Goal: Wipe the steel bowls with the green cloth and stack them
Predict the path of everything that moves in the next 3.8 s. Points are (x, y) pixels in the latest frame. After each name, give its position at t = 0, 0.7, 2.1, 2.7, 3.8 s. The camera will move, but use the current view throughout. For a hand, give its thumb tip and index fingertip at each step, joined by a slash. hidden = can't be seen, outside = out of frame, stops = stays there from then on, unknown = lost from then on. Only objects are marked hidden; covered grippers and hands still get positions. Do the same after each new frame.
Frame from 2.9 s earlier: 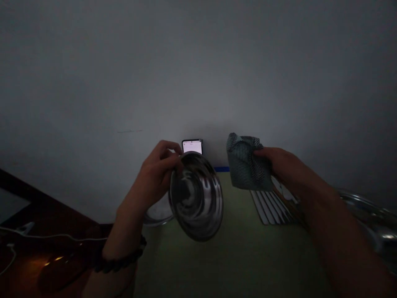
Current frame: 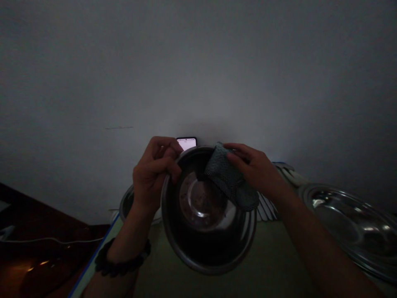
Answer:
small steel bowl: (208, 210) (207, 204) (212, 217) (239, 211) (224, 218)
green cloth: (231, 177) (226, 188) (234, 164) (230, 178) (216, 176)
left hand: (179, 157)/(178, 183) (176, 157)/(176, 181) (193, 180)/(203, 167) (208, 189)/(220, 182) unknown
right hand: (227, 155)/(223, 147) (222, 167)/(220, 148) (261, 162)/(252, 153) (227, 179)/(223, 165) (224, 179)/(222, 182)

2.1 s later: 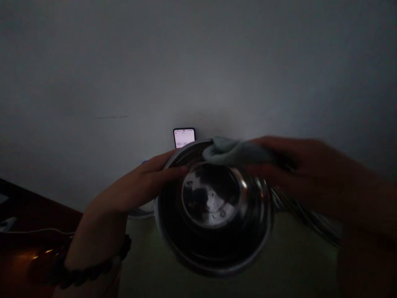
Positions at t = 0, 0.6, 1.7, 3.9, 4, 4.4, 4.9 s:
small steel bowl: (213, 207) (238, 201) (223, 208) (214, 152) (214, 154) (214, 163) (215, 180)
green cloth: (236, 153) (230, 170) (216, 167) (212, 168) (232, 149) (225, 141) (227, 160)
left hand: (192, 170)/(203, 157) (207, 180)/(220, 172) unknown
right hand: (265, 151)/(255, 142) (226, 170)/(223, 156) (223, 170)/(222, 173) (215, 167)/(226, 181) (238, 146)/(244, 164) (229, 152)/(225, 137) (230, 153)/(230, 140)

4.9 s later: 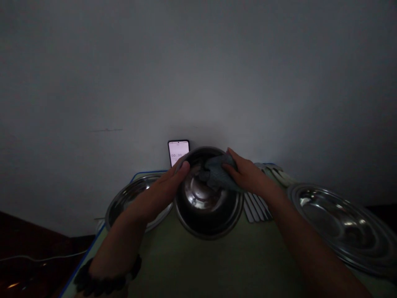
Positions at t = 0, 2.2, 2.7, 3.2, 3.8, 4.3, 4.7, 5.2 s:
small steel bowl: (209, 193) (214, 234) (214, 234) (214, 234) (213, 230) (213, 222) (203, 192) (196, 154)
green cloth: (220, 172) (198, 181) (208, 173) (209, 176) (231, 207) (210, 182) (220, 163) (222, 161)
right hand: (223, 165)/(223, 152) (243, 140)/(215, 166) (226, 157)/(225, 151) (229, 169)/(223, 153) (242, 189)/(237, 190) (220, 186)/(215, 181) (222, 162)/(224, 167) (215, 170)/(212, 165)

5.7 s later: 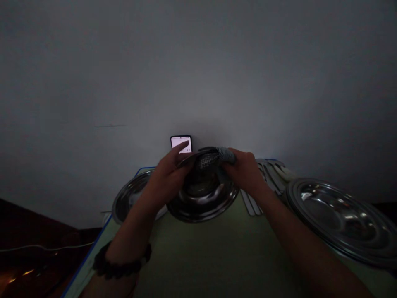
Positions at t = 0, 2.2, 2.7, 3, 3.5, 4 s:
small steel bowl: (202, 187) (211, 193) (212, 186) (212, 188) (212, 192) (220, 194)
green cloth: (216, 161) (212, 183) (196, 188) (196, 195) (220, 183) (213, 214)
left hand: (194, 162)/(193, 143) (190, 185)/(190, 177) (188, 186)/(198, 182) unknown
right hand: (221, 160)/(219, 162) (208, 182)/(209, 169) (193, 183)/(186, 189) (194, 205)/(191, 215) (214, 197)/(218, 182) (219, 239)/(208, 222)

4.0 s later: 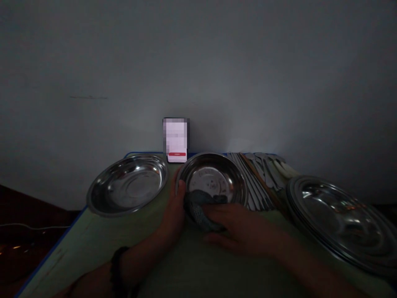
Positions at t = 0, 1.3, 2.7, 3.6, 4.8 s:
small steel bowl: (212, 187) (208, 172) (220, 138) (215, 123) (205, 123)
green cloth: (202, 209) (253, 105) (229, 116) (219, 124) (241, 126)
left hand: (180, 177)/(182, 166) (200, 129)/(195, 151) (193, 119)/(203, 144) (183, 117)/(205, 122) (168, 123)/(185, 109)
right hand: (205, 236)/(196, 216) (244, 127)/(236, 116) (224, 155)/(215, 119) (218, 155)/(213, 123) (236, 153)/(253, 120)

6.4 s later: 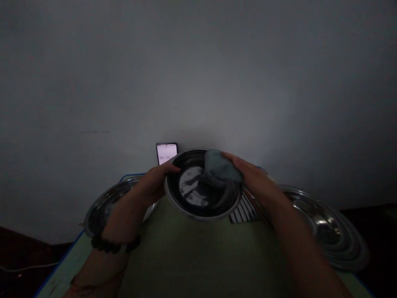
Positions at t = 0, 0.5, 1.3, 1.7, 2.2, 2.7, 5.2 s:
small steel bowl: (203, 185) (199, 194) (201, 204) (204, 208) (201, 193) (201, 160) (190, 168)
green cloth: (220, 170) (222, 182) (217, 190) (217, 185) (218, 172) (220, 170) (189, 194)
left hand: (180, 172)/(186, 162) (185, 177)/(193, 164) (186, 167)/(193, 175) (193, 167)/(203, 175) (187, 160)/(197, 162) (177, 150)/(181, 142) (167, 146)/(168, 138)
right hand: (232, 158)/(225, 152) (226, 178)/(227, 182) (220, 175)/(215, 175) (220, 186)/(220, 179) (219, 170)/(221, 178) (217, 174)/(215, 171) (198, 206)/(189, 201)

